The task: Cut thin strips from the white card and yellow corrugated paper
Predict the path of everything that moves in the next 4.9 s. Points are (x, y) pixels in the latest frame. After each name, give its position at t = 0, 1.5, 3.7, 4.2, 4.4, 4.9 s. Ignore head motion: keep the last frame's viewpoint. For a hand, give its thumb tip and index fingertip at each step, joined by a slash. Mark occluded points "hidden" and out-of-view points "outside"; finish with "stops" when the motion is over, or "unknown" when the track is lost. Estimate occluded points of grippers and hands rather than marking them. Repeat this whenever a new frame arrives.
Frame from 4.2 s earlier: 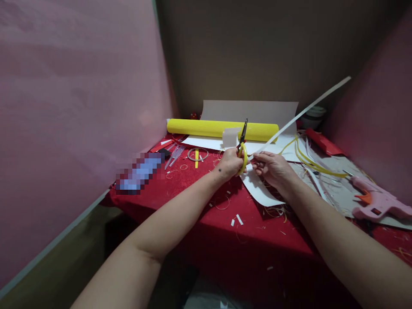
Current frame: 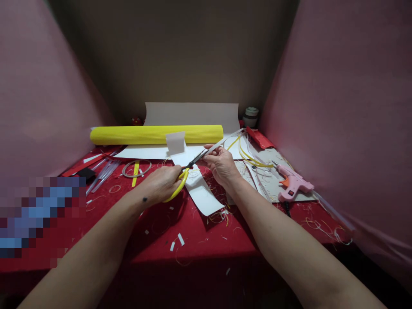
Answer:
yellow-handled scissors: (188, 168) (180, 149) hidden (186, 137) (182, 137) (171, 136)
thin white card strip: (219, 144) (217, 146) (196, 148) (203, 147) (199, 148) (192, 147)
left hand: (186, 177)/(183, 180) (198, 163)/(190, 161) unknown
right hand: (203, 157)/(209, 147) (198, 161)/(199, 160) (235, 138)/(234, 136) (218, 140)/(215, 139) (219, 141)/(217, 140) (215, 149)/(218, 143)

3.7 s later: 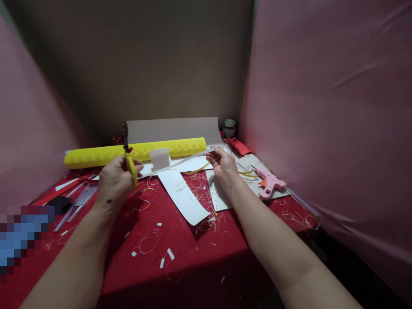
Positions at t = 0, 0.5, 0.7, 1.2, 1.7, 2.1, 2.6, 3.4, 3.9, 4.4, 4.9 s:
yellow-handled scissors: hidden (169, 153) (166, 154) (155, 153) (166, 160) (171, 163) (151, 155) (174, 168) (170, 168) (176, 171) (169, 172)
thin white card strip: (180, 162) (187, 161) (183, 161) (176, 161) (148, 156) (149, 156) (180, 148) (200, 155) (194, 162) (193, 166) (194, 162)
right hand: (216, 149)/(215, 147) (200, 153)/(196, 152) (200, 153)/(199, 153) (198, 161)/(201, 156) (182, 183)/(178, 179) (177, 180)/(176, 180) (186, 162)/(185, 161) (205, 143)/(205, 143) (180, 179)/(183, 171) (181, 181)/(188, 169) (185, 170)/(193, 161)

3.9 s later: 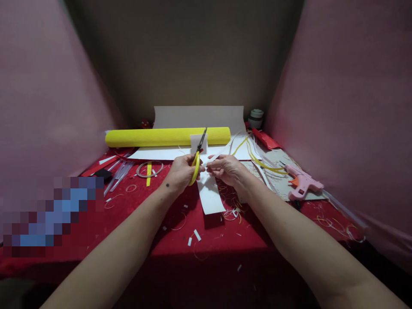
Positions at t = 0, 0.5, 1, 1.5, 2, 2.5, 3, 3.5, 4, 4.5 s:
yellow-handled scissors: (198, 154) (203, 157) (197, 157) (199, 165) (199, 165) (199, 167) (192, 150) (196, 151) (198, 155) (181, 143)
thin white card strip: (223, 150) (221, 154) (222, 150) (225, 146) (225, 147) (224, 149) (220, 150) (216, 156) (234, 147) (240, 141)
left hand: (209, 169)/(203, 164) (208, 172)/(207, 168) (197, 169)/(197, 169) (196, 173)/(191, 178) (195, 174)/(191, 178) (197, 178)/(191, 183) (199, 164)/(196, 165) (203, 168)/(200, 164) (201, 172)/(201, 168) (191, 159)/(188, 155)
right hand: (207, 166)/(210, 158) (208, 167)/(214, 157) (212, 157)/(220, 149) (215, 156)/(222, 147) (215, 156)/(222, 148) (215, 156)/(222, 147) (211, 159)/(217, 150) (220, 149)/(221, 150) (241, 139)/(241, 139) (240, 141)/(239, 138)

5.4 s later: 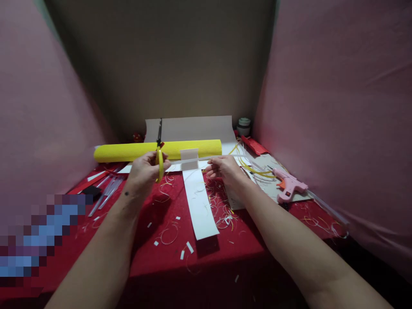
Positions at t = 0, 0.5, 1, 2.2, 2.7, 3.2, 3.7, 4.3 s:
yellow-handled scissors: (159, 148) (162, 145) (134, 147) (193, 172) (192, 173) (190, 174) (191, 175) (179, 157)
thin white card strip: (196, 160) (175, 160) (211, 55) (208, 155) (209, 155) (206, 156) (205, 158) (202, 161)
left hand: (172, 164)/(167, 158) (176, 164)/(171, 157) (154, 153)/(148, 152) (189, 184)/(189, 184) unknown
right hand: (210, 159)/(209, 162) (181, 161)/(180, 166) outside (209, 156)/(212, 155) (207, 157)/(211, 157) (204, 161)/(208, 160) stops

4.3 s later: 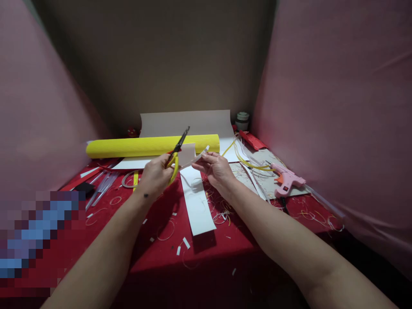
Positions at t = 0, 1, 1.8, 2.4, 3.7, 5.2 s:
yellow-handled scissors: (176, 152) (171, 154) (184, 171) hidden (182, 172) (182, 172)
left hand: (179, 166)/(179, 165) (171, 165)/(172, 167) (181, 179)/(176, 180) unknown
right hand: (202, 155)/(207, 156) (200, 160)/(204, 159) (200, 161)/(204, 158) (200, 161)/(205, 160) (202, 156)/(206, 156) (197, 161)/(197, 161)

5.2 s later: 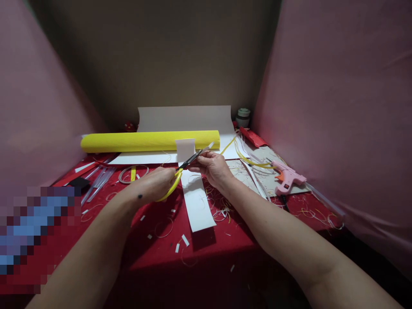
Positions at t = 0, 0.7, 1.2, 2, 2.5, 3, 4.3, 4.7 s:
yellow-handled scissors: (181, 168) (180, 162) (176, 158) (170, 151) (164, 151) (143, 146) (163, 150) (169, 147)
thin white card strip: (201, 152) (198, 156) (187, 162) (200, 155) (208, 152) (208, 148) (205, 151) (207, 152)
left hand: (175, 183)/(172, 187) (179, 174)/(176, 179) unknown
right hand: (196, 157)/(197, 157) (200, 153)/(203, 154) (206, 152)/(208, 151) (202, 154)/(201, 155) (205, 153)/(205, 153) (218, 146)/(220, 145) (206, 153)/(207, 151) (203, 155)/(204, 154)

